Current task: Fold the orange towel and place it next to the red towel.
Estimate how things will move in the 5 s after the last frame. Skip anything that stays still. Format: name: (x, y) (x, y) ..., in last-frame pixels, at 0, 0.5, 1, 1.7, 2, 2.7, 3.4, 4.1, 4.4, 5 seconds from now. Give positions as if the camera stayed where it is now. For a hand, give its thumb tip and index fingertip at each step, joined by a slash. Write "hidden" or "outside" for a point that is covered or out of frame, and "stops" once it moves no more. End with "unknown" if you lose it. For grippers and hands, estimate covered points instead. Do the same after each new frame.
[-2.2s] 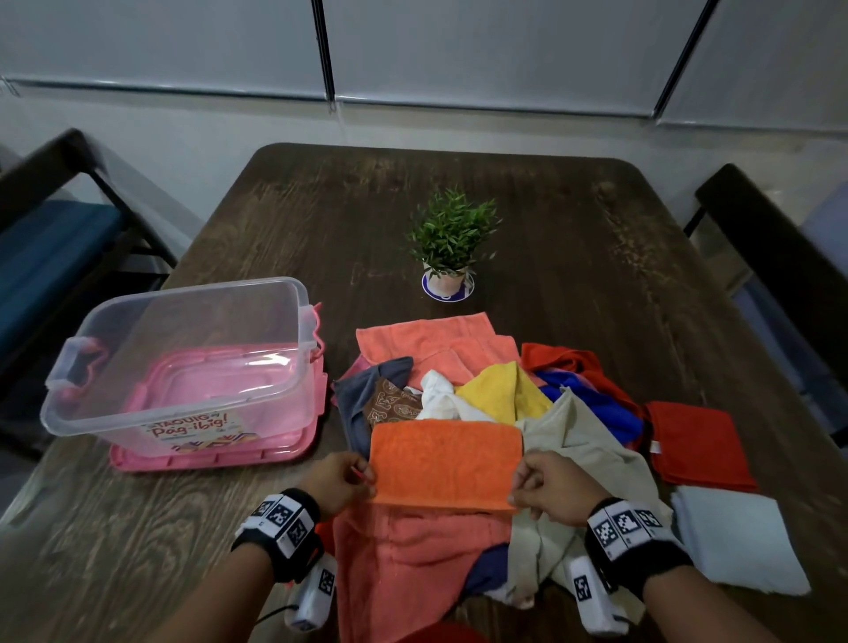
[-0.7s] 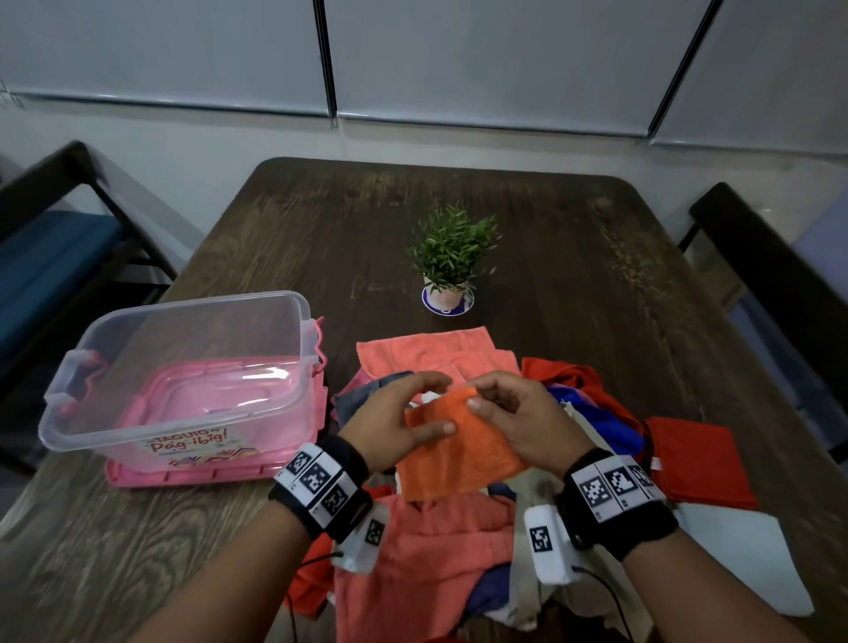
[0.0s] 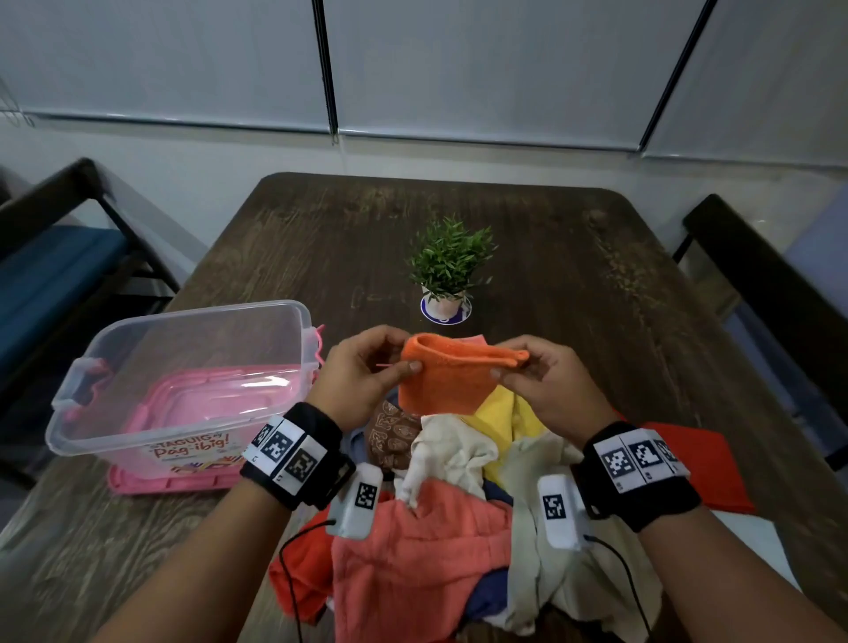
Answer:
orange towel: (453, 374) (456, 488) (455, 490) (455, 484) (456, 478) (486, 446) (613, 492) (724, 552) (751, 557) (805, 574)
left hand: (420, 369)/(416, 355) (423, 525)/(419, 519) (421, 479)/(417, 480) (424, 451)/(416, 457) (442, 454)/(433, 453) (468, 423)/(447, 413) (624, 499)/(612, 449) (733, 580)/(714, 502) (768, 574)/(746, 505) (826, 596)/(814, 541)
right hand: (490, 378)/(487, 362) (487, 530)/(490, 521) (483, 496)/(475, 476) (481, 467)/(492, 468) (478, 453)/(485, 438) (503, 450)/(529, 423) (647, 504)/(650, 457) (803, 596)/(773, 526) (838, 598)/(792, 529) outside

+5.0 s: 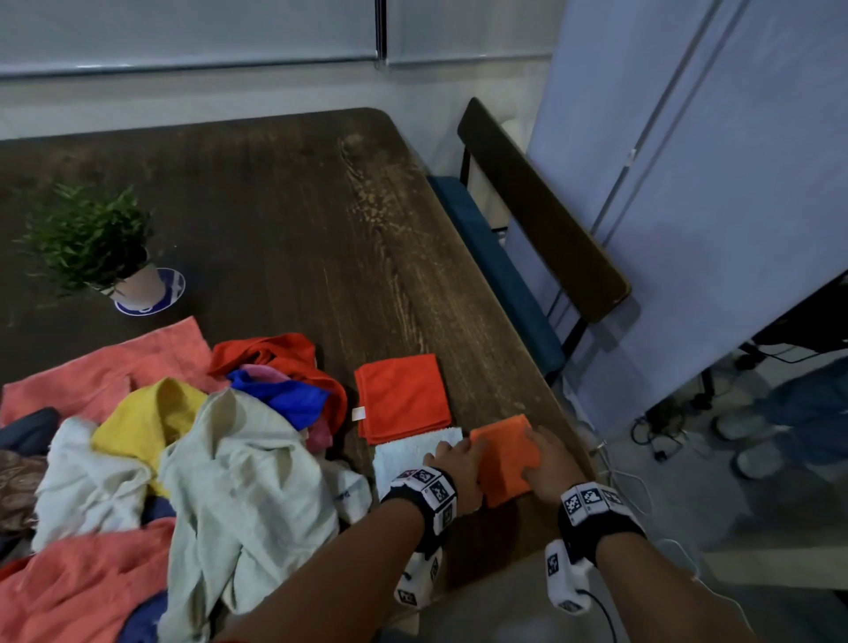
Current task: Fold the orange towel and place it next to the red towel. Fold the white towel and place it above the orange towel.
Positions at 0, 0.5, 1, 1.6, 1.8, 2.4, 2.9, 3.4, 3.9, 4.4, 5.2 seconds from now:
white towel: (87, 485) (87, 485) (87, 485) (118, 471) (117, 477) outside outside outside outside (93, 533) (52, 545)
left hand: (479, 489)/(484, 438) (462, 472)/(473, 439) (342, 443)/(360, 436) (69, 493)/(80, 477) (52, 504)/(67, 478) outside outside outside outside outside outside
right hand: (525, 468)/(523, 428) (513, 478)/(525, 436) (401, 428)/(394, 423) (165, 472)/(154, 461) (116, 500)/(117, 460) outside outside outside/(12, 312) outside (137, 471)/(165, 475) (141, 498)/(169, 479)

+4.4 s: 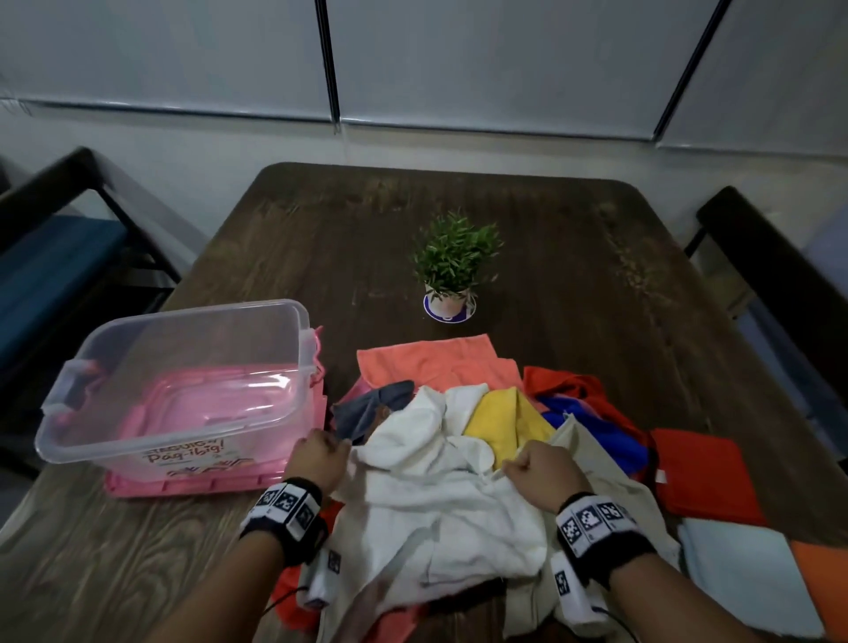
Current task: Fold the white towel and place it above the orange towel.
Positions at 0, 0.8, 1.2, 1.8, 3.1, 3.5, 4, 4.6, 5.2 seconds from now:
white towel: (435, 497) (420, 496) (418, 458) (429, 400) (436, 350) (460, 354) (471, 489) (461, 493) (430, 348)
left hand: (347, 442)/(334, 450) (359, 417)/(362, 432) (303, 344)/(323, 350) (298, 324)/(290, 299) (242, 254)/(243, 241) (202, 213)/(195, 201) (340, 424)/(335, 454) (350, 429)/(353, 446) (285, 257)/(299, 241)
right hand: (504, 460)/(522, 471) (490, 484)/(505, 475) (530, 390)/(523, 396) (563, 326)/(558, 305) (631, 271)/(628, 257) (729, 245)/(713, 231) (558, 436)/(551, 439) (553, 493)/(536, 471) (594, 316)/(572, 306)

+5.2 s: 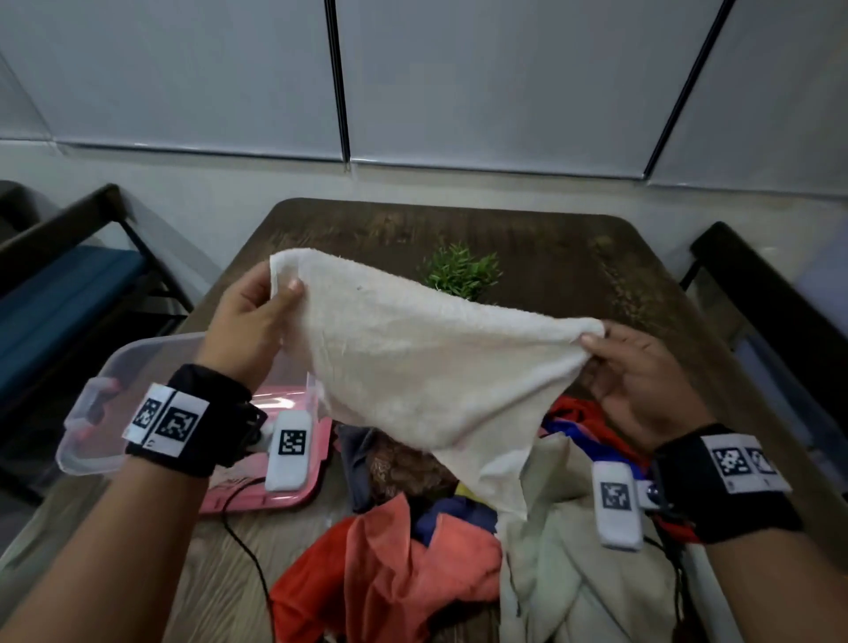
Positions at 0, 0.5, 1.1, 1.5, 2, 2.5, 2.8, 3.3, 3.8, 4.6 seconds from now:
white towel: (431, 365) (446, 361) (439, 383) (433, 378) (430, 348) (418, 486) (422, 499) (436, 519) (458, 489) (447, 327)
left hand: (302, 282)/(315, 267) (285, 256)/(300, 258) (286, 282)/(278, 269) (287, 292)/(284, 277) (151, 235)/(161, 237) (303, 349)/(299, 359) (401, 389)/(391, 395) (419, 410)/(446, 395) (433, 414)/(432, 396) (373, 231)/(360, 238)
right hand: (582, 337)/(562, 328) (622, 283)/(635, 261) (600, 301)/(596, 291) (595, 300)/(590, 283) (708, 244)/(698, 231) (546, 369)/(546, 367) (464, 391)/(471, 386) (433, 421)/(446, 390) (513, 364)/(507, 347) (549, 269)/(586, 213)

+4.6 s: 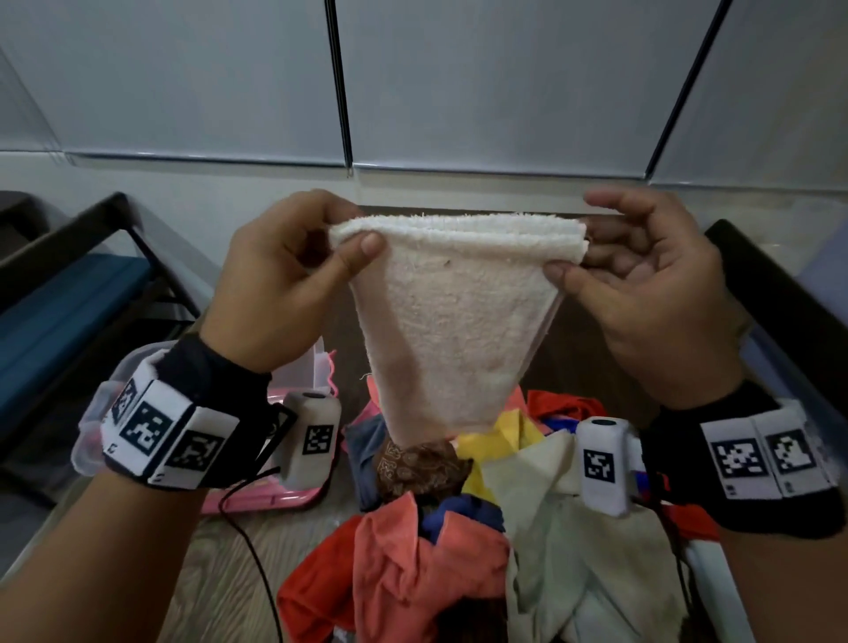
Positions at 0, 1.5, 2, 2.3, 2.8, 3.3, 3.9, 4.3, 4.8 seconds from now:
white towel: (450, 325) (443, 545) (437, 526) (436, 526) (441, 490) (448, 472) (479, 460) (585, 471) (744, 474)
left hand: (377, 233)/(364, 240) (386, 515)/(383, 519) (377, 510)/(365, 503) (411, 524)/(400, 532) (396, 470)/(377, 448) (405, 497)/(408, 448) (440, 425)/(435, 409) (556, 483)/(527, 406) (698, 480)/(697, 430)
right hand: (548, 267)/(583, 212) (478, 503)/(481, 491) (475, 506)/(485, 489) (458, 525)/(476, 529) (480, 484)/(488, 443) (485, 492)/(475, 439) (522, 422)/(523, 405) (624, 468)/(636, 422) (781, 523)/(773, 467)

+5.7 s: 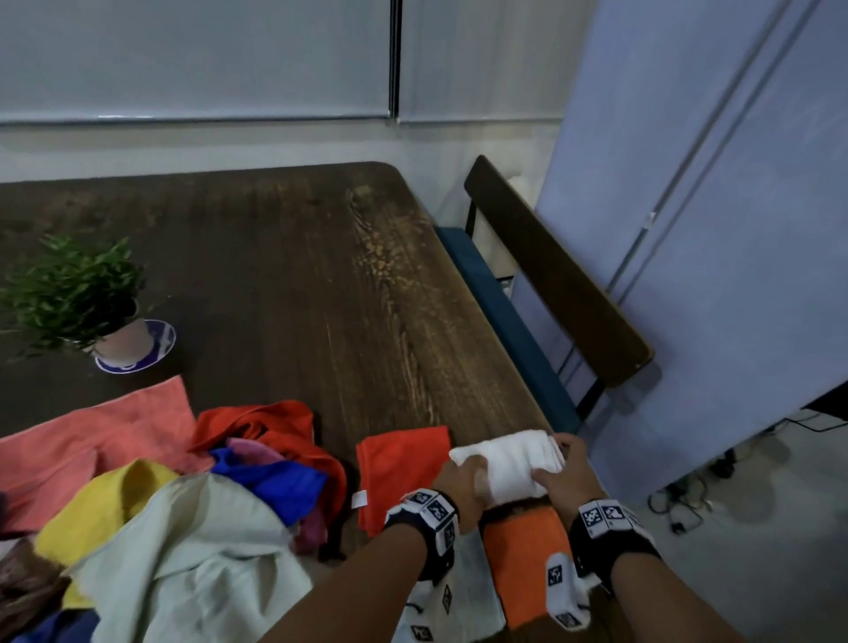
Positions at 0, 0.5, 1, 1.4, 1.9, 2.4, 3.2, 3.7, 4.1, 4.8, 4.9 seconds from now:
orange towel: (526, 562) (526, 562) (526, 562) (526, 562) (526, 562) (526, 562) (540, 573) (472, 545) (427, 592) (429, 581) (427, 580)
white towel: (509, 467) (512, 470) (514, 473) (518, 478) (510, 478) (515, 477) (514, 484) stops
left hand: (495, 484)/(487, 463) (475, 499)/(485, 459) (471, 500)/(479, 481) (463, 523)/(481, 493) (449, 539)/(486, 492) (458, 507)/(472, 477) (406, 576)/(409, 551) (405, 505)/(409, 546) (395, 579)/(391, 526) (401, 565)/(370, 522) (405, 568)/(373, 523)
right hand: (534, 472)/(549, 439) (533, 476)/(563, 458) (547, 473)/(558, 485) (561, 487)/(565, 494) (552, 484)/(561, 449) (542, 485)/(561, 447) (547, 578)/(549, 568) (488, 557)/(494, 489) (450, 595)/(458, 591) (458, 573)/(469, 577) (452, 576)/(470, 553)

